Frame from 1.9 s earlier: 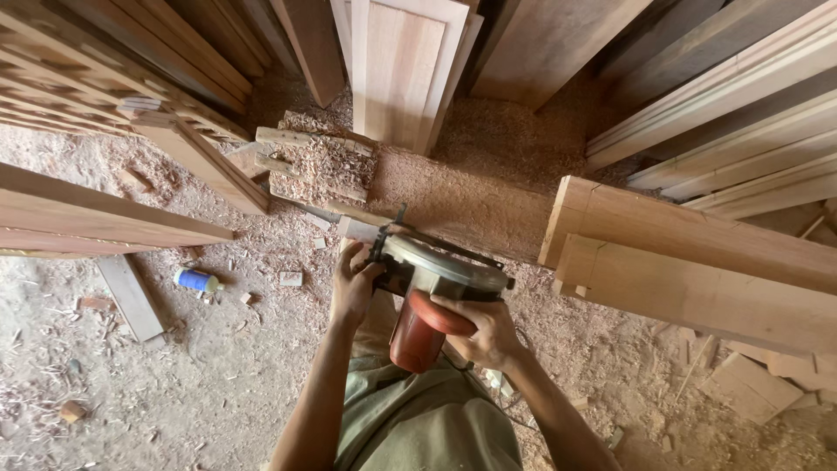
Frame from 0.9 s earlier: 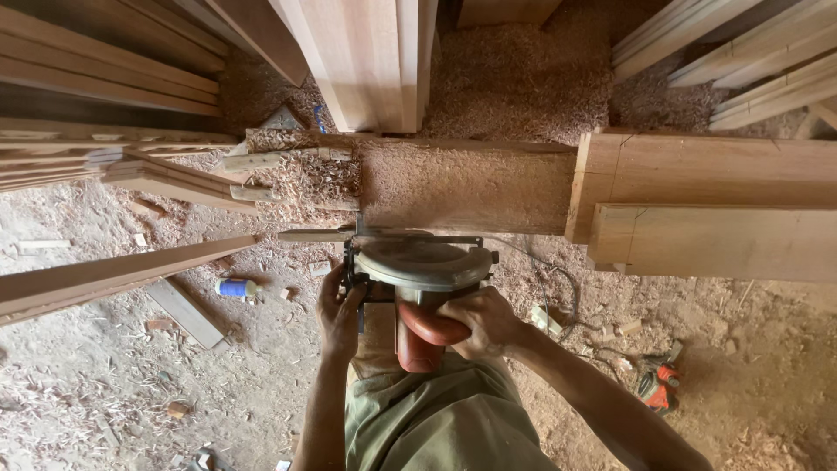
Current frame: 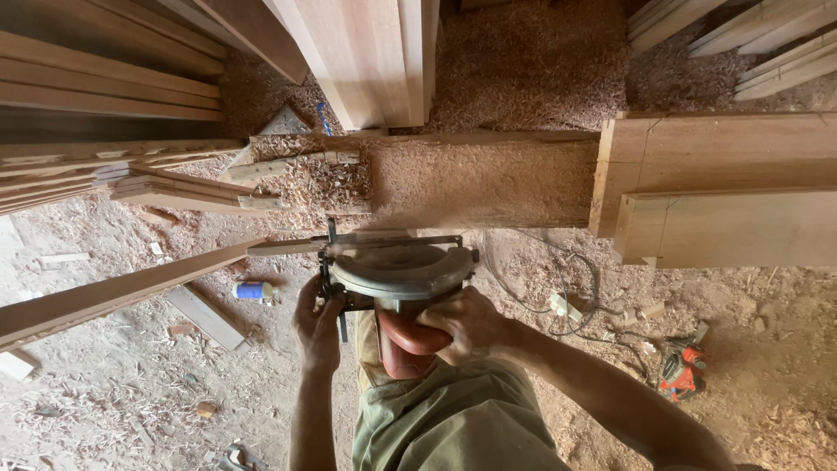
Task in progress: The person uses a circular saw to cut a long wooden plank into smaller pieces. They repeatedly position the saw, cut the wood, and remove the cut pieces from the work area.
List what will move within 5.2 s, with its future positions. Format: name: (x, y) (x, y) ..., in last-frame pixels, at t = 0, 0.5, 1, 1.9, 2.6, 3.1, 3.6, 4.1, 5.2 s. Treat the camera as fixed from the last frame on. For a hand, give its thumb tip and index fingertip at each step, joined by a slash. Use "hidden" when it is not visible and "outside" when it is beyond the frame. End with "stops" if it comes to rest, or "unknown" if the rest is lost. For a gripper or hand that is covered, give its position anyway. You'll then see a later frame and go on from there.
circular saw with red handle: (399, 290) (368, 304) (561, 380) (597, 397) (499, 352) (443, 305) (431, 300) (416, 297) (389, 297)
wooden plank with notched end: hidden hidden (382, 245) (381, 240) (378, 263) stops
left hand: (338, 299)/(327, 275) (300, 310)/(285, 286) (378, 246)/(411, 237) (352, 229)/(362, 221) (379, 294)/(373, 267) (381, 303)/(368, 273) (369, 300)/(359, 274) (354, 299)/(346, 276) (330, 301)/(322, 276)
right hand: (426, 331)/(422, 329) (392, 360)/(377, 337) (547, 440)/(530, 408) (576, 459)/(556, 428) (511, 398)/(500, 374) (465, 357)/(461, 341) (450, 357)/(443, 342) (433, 352)/(427, 340) (413, 346)/(404, 341)

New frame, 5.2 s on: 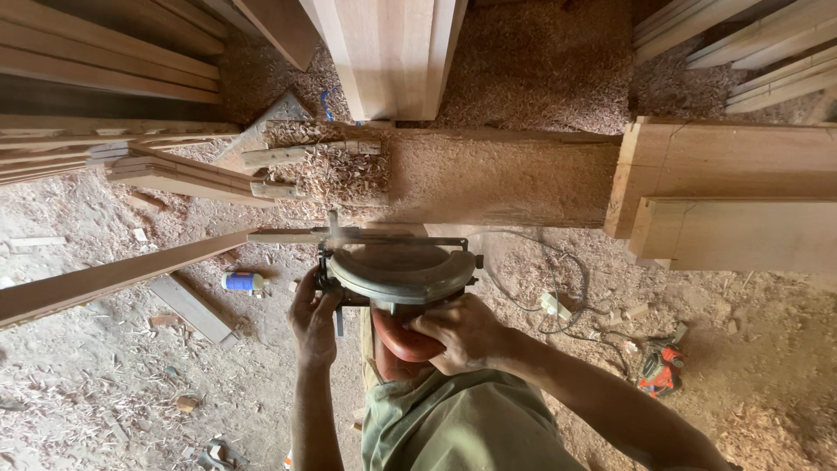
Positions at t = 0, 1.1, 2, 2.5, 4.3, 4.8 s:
circular saw with red handle: (399, 288) (608, 380) (663, 414) (627, 392) (500, 405) (525, 415)
wooden plank with notched end: (387, 253) (387, 253) (376, 223) (360, 259) (197, 171) (210, 194)
left hand: (336, 290)/(327, 265) (588, 409)/(650, 373) (347, 203)/(378, 186) (380, 281)/(386, 250) (167, 173)/(181, 162) outside
right hand: (425, 338)/(417, 332) (575, 451)/(558, 416) (613, 469)/(608, 412) (623, 396)/(626, 376) (480, 405)/(495, 395) (480, 406)/(492, 387)

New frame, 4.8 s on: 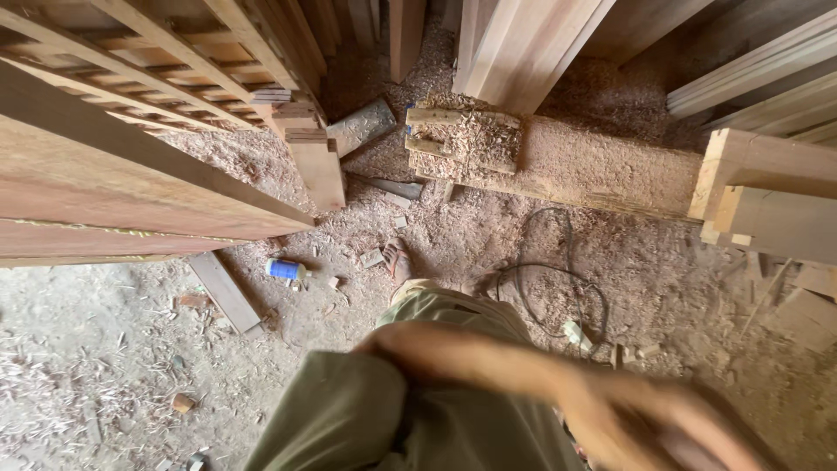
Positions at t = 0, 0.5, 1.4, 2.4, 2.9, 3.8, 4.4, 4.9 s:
circular saw with red handle: (623, 412) (652, 423) (659, 448) (640, 438) (677, 394) (685, 342) (603, 278) (587, 275)
wooden plank with notched end: (785, 224) (785, 224) (785, 224) (622, 305) (515, 256) (499, 227) (513, 231) (513, 231)
left hand: outside (722, 469)/(749, 440) (794, 449)/(834, 393) (586, 308)/(568, 288) (508, 246)/(505, 233) (470, 216)/(490, 204) (531, 267)/(508, 245) (524, 272)/(509, 250)
right hand: (584, 396)/(591, 380) (618, 394)/(622, 376) (670, 430)/(677, 412) (642, 434)/(653, 417) (670, 392)/(688, 378) (709, 388)/(695, 349) (648, 317)/(630, 297) (624, 318)/(622, 300)

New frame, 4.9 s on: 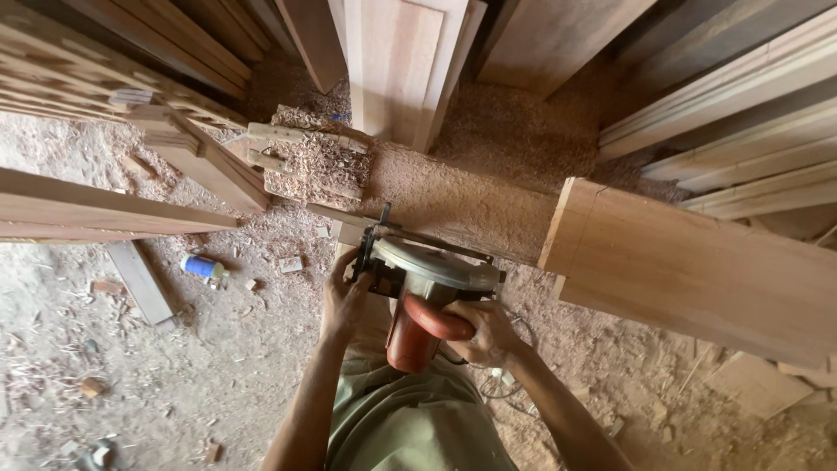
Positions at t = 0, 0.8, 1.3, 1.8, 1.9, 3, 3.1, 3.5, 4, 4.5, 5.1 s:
circular saw with red handle: (426, 285) (407, 277) (387, 273) (365, 277) (425, 295) (542, 378) (544, 378) (554, 368) (433, 297) (418, 281) (406, 271)
wooden plank with notched end: (353, 233) hidden hidden hidden hidden (383, 238) (376, 220) (357, 213) (366, 230) stops
left hand: (368, 276)/(362, 251) (348, 270)/(341, 250) (327, 272)/(320, 250) (295, 271)/(287, 249) (331, 281)/(330, 258) (368, 229)/(370, 224) (365, 214)/(371, 216) (318, 206)/(332, 211) (377, 277)/(356, 246) (361, 273)/(355, 245) (348, 264)/(341, 240)
right hand: (446, 335)/(445, 316) (429, 318)/(425, 316) (410, 315)/(409, 306) (372, 325)/(362, 301) (427, 350)/(418, 326) (517, 430)/(508, 394) (517, 432)/(508, 396) (531, 413)/(526, 382) (447, 351)/(441, 331) (435, 331)/(432, 313) (411, 310)/(410, 302)

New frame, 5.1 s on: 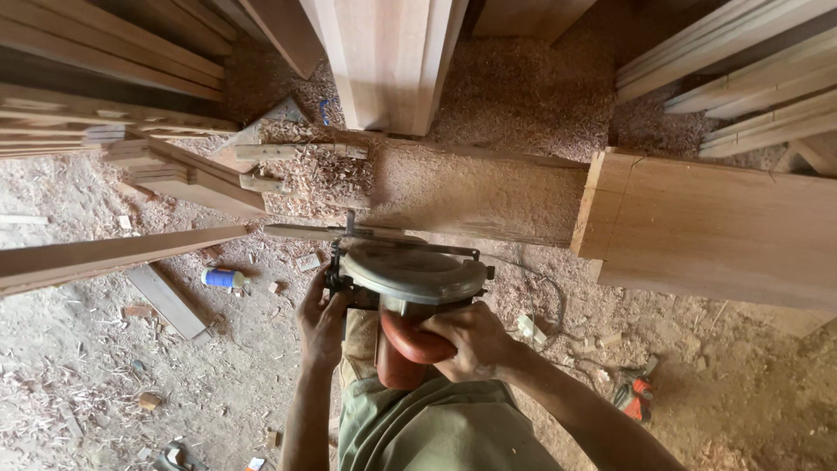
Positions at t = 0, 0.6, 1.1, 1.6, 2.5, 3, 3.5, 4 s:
circular saw with red handle: (411, 292) (382, 288) (359, 283) (480, 349) (589, 392) (558, 379) (565, 376) (582, 386)
wooden plank with notched end: (362, 238) (362, 238) (362, 238) (362, 238) (317, 302) (93, 365) (277, 262) (375, 227)
left hand: (347, 290)/(336, 261) (320, 291)/(307, 264) (297, 284)/(283, 259) (322, 288)/(329, 272) (349, 294)/(357, 285) (108, 382)/(77, 345) (311, 256)/(229, 259) (401, 225)/(342, 223)
right hand: (422, 342)/(420, 335) (403, 342)/(390, 331) (361, 333)/(352, 319) (462, 392)/(452, 383) (557, 438)/(546, 414) (537, 423)/(521, 399) (538, 425)/(524, 394) (554, 422)/(543, 395)

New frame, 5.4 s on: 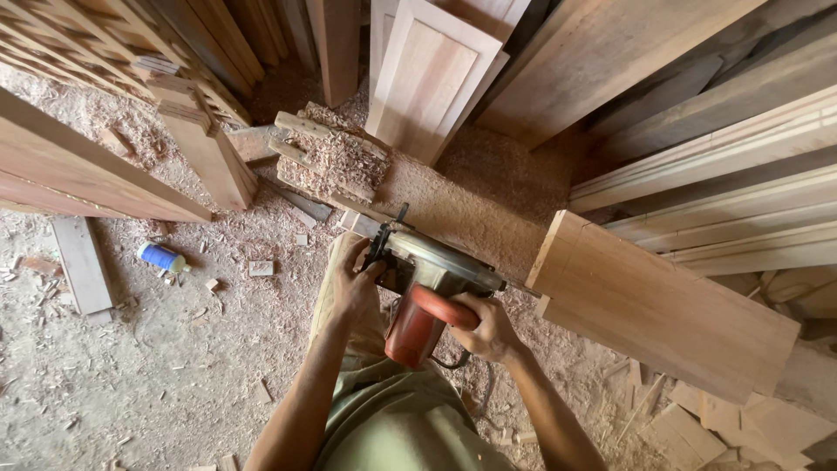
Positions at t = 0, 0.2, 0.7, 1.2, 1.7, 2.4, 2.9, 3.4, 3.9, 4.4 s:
circular saw with red handle: (432, 281) (431, 279) (423, 273) (408, 264) (391, 262) (518, 336) (537, 392) (527, 389) (538, 373) (498, 324)
wooden plank with notched end: (358, 224) (358, 224) (358, 224) (358, 224) (358, 224) (358, 224) (378, 239) (378, 220) (374, 232) (374, 232)
left hand: (380, 264)/(368, 238) (377, 266)/(369, 239) (369, 258)/(365, 237) (353, 254)/(348, 235) (329, 253)/(320, 233) (365, 258)/(381, 263) (380, 233)/(397, 231) (363, 207)/(369, 211) (424, 419)/(460, 431) unknown
right hand: (453, 328)/(448, 308) (451, 324)/(449, 312) (431, 315)/(435, 307) (424, 298)/(424, 295) (405, 293)/(407, 284) (500, 389)/(504, 357) (505, 439)/(504, 399) (496, 438)/(495, 398) (501, 420)/(504, 380) (492, 369)/(491, 342)

